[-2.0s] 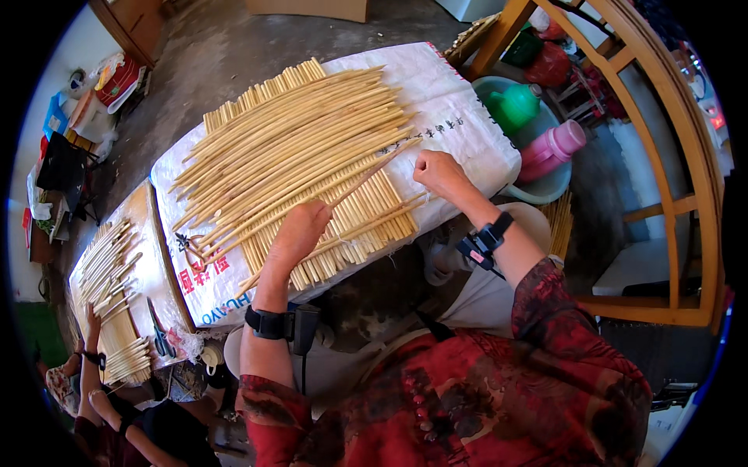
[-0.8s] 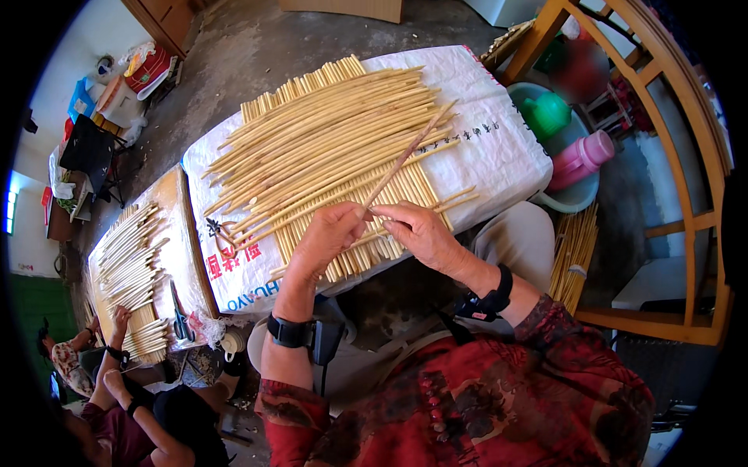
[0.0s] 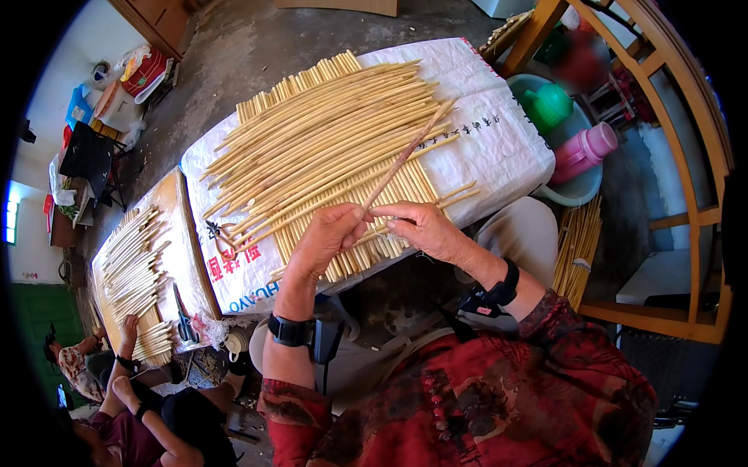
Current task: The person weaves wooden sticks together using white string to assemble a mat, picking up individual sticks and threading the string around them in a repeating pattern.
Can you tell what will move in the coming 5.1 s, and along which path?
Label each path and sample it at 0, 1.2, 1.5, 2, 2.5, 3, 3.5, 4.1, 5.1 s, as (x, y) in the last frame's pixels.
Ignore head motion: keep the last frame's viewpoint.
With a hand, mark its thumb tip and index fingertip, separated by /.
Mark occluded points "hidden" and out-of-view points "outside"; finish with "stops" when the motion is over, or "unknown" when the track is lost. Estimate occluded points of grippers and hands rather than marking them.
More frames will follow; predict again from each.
brown-mottled wooden stick: (366, 207) (375, 212) (375, 208) (384, 210) (379, 212) (375, 211) (384, 215) (387, 212) (368, 215)
needle with white string: (376, 215) (398, 225) (397, 221) (404, 221) (401, 220) (398, 220) (398, 222) (399, 217) (383, 220)
left hand: (362, 209)/(371, 221) (370, 214)/(375, 227) (371, 214)/(375, 227) (377, 214)/(381, 228) (378, 213)/(385, 224) (374, 217)/(372, 228) (388, 220)/(387, 224) (386, 220)/(379, 224) (354, 226)/(358, 219)
right hand: (389, 228)/(373, 211) (405, 230)/(400, 232) (404, 227)/(399, 229) (410, 224)/(403, 227) (409, 223)/(405, 228) (405, 223)/(401, 228) (406, 220)/(400, 224) (397, 215)/(390, 225) (382, 216)/(377, 227)

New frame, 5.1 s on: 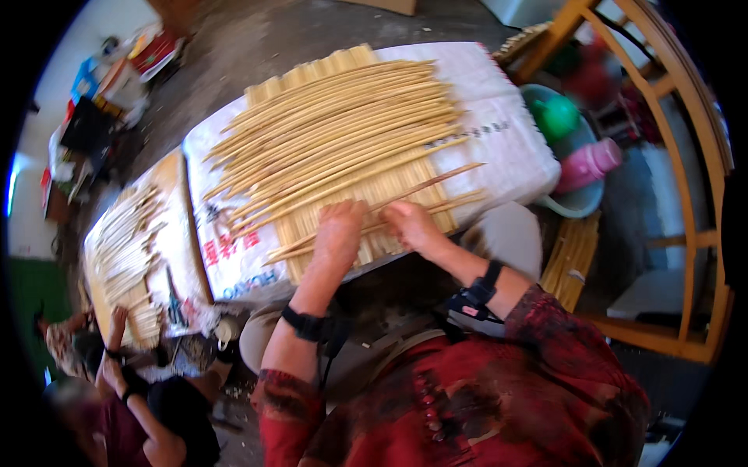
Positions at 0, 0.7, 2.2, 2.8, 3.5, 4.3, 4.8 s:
brown-mottled wooden stick: (373, 209) (368, 204) (362, 202) (351, 220) (360, 194) (363, 210) (365, 220)
needle with white string: (387, 216) (379, 208) (388, 201) (376, 150) (379, 151) (396, 103) (381, 92)
left hand: (358, 219)/(362, 213) (364, 211)/(364, 212) (358, 213)/(361, 206) (382, 226)/(384, 221) (356, 203)/(360, 201) (360, 214)/(363, 209) (360, 224)/(366, 214)
right hand: (386, 212)/(380, 222) (380, 208)/(373, 219) (387, 199)/(394, 206) (378, 138)/(389, 147) (383, 148)/(375, 141) (401, 91)/(397, 96) (387, 68)/(383, 72)

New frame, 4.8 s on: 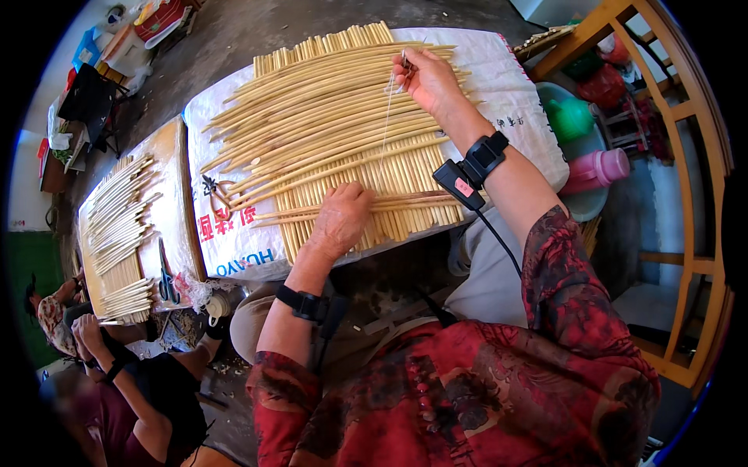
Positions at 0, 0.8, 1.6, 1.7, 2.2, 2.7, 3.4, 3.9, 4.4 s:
pale yellow wooden stick: (344, 167) (344, 167) (344, 167) (344, 167) (344, 167) (344, 167) (358, 166) (365, 153) (377, 170)
needle with white string: (397, 72) (392, 84) (412, 104) (417, 102) (436, 115) (462, 109) (406, 175) (420, 172) (409, 165)
left hand: (364, 207)/(370, 197) (405, 224)/(396, 188) (400, 238)/(402, 206) unknown
right hand: (406, 48)/(401, 52) (401, 59)/(398, 64) (425, 66)/(421, 72) (430, 69)/(426, 74) (444, 91)/(430, 96) (468, 87)/(451, 83) (406, 171)/(403, 171) (419, 160)/(414, 163) (410, 169)/(413, 164)

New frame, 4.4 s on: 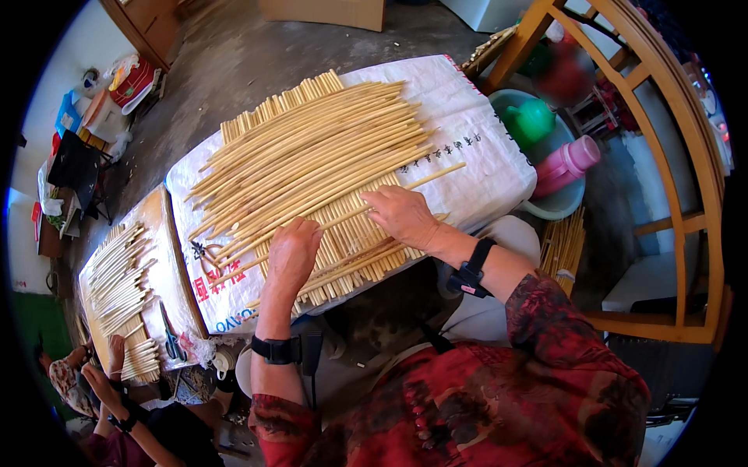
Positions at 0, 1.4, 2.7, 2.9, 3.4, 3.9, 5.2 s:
pale yellow wooden stick: (341, 218) (330, 189) (335, 197) (327, 208) (321, 211) (332, 217) (337, 246)
needle with white string: (372, 208) (409, 194) (407, 200) (411, 199) (405, 211) (352, 196) (353, 237)
left hand: (315, 233)/(313, 233) (255, 217)/(265, 211) (276, 222)/(284, 218) (302, 219)/(305, 214) (314, 213)/(316, 209) (330, 214)/(331, 210) (332, 244)/(331, 245)
right hand: (373, 211)/(375, 206) (411, 151)/(407, 160) (408, 159)/(402, 166) (409, 161)/(402, 168) (393, 181)/(388, 190) (361, 212)/(348, 202) (366, 240)/(355, 235)

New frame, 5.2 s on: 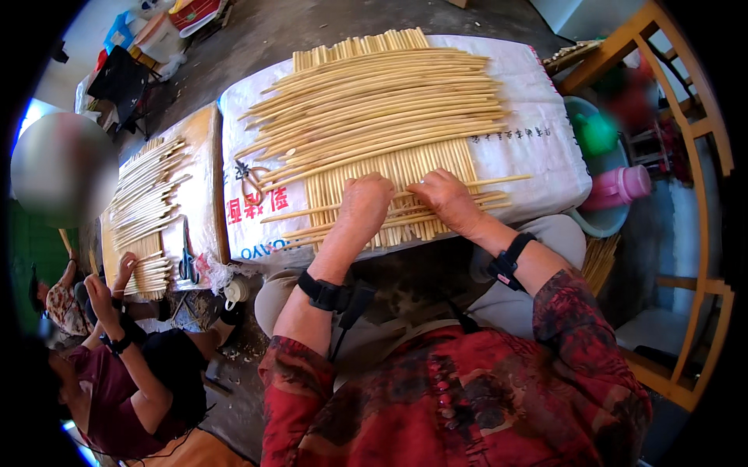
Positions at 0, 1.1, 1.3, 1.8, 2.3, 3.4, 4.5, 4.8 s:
pale yellow wooden stick: (396, 195) (401, 191) (406, 185) (403, 164) (398, 165) (403, 168) (412, 172) (414, 172)
needle with white string: (413, 191) (408, 188) (414, 182) (430, 179) (406, 174) (410, 181) (426, 195) (425, 195)
left hand: (390, 193)/(388, 194) (400, 196)/(394, 196) (404, 189)/(396, 191) (396, 170)/(396, 178) (393, 170)/(399, 180) (398, 174)/(396, 179) (408, 179)/(403, 178) (409, 181)/(401, 184)
right hand: (425, 197)/(415, 191) (419, 195)/(412, 187) (425, 186)/(419, 177) (439, 182)/(426, 176) (417, 184)/(407, 174) (420, 182)/(412, 189) (437, 197)/(427, 196) (435, 197)/(424, 198)

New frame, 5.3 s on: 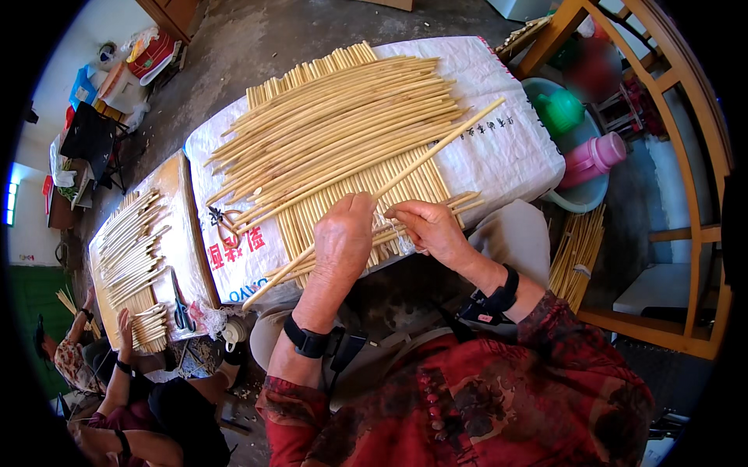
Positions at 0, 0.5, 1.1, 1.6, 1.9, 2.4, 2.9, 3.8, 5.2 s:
pale yellow wooden stick: (375, 196) (386, 203) (383, 205) (355, 202) (354, 202) (356, 209) (358, 209) (355, 220) (358, 232)
needle with white string: (389, 217) (393, 212) (388, 211) (378, 227) (379, 226) (412, 105) (372, 181) (380, 144) (371, 117)
left hand: (372, 208)/(367, 210) (381, 212)/(379, 214) (379, 215)/(377, 213) (362, 208)/(363, 204) (367, 201)/(367, 197) (370, 214)/(370, 213) (368, 212)/(367, 211) (364, 226)/(365, 216) (391, 249)/(380, 219)
right hand: (398, 214)/(388, 219) (395, 206)/(390, 221) (387, 195)/(387, 211) (388, 192)/(396, 185) (369, 176)/(381, 176) (419, 30)/(413, 43) (379, 190)/(372, 183) (386, 117)/(378, 124) (378, 89)/(372, 98)

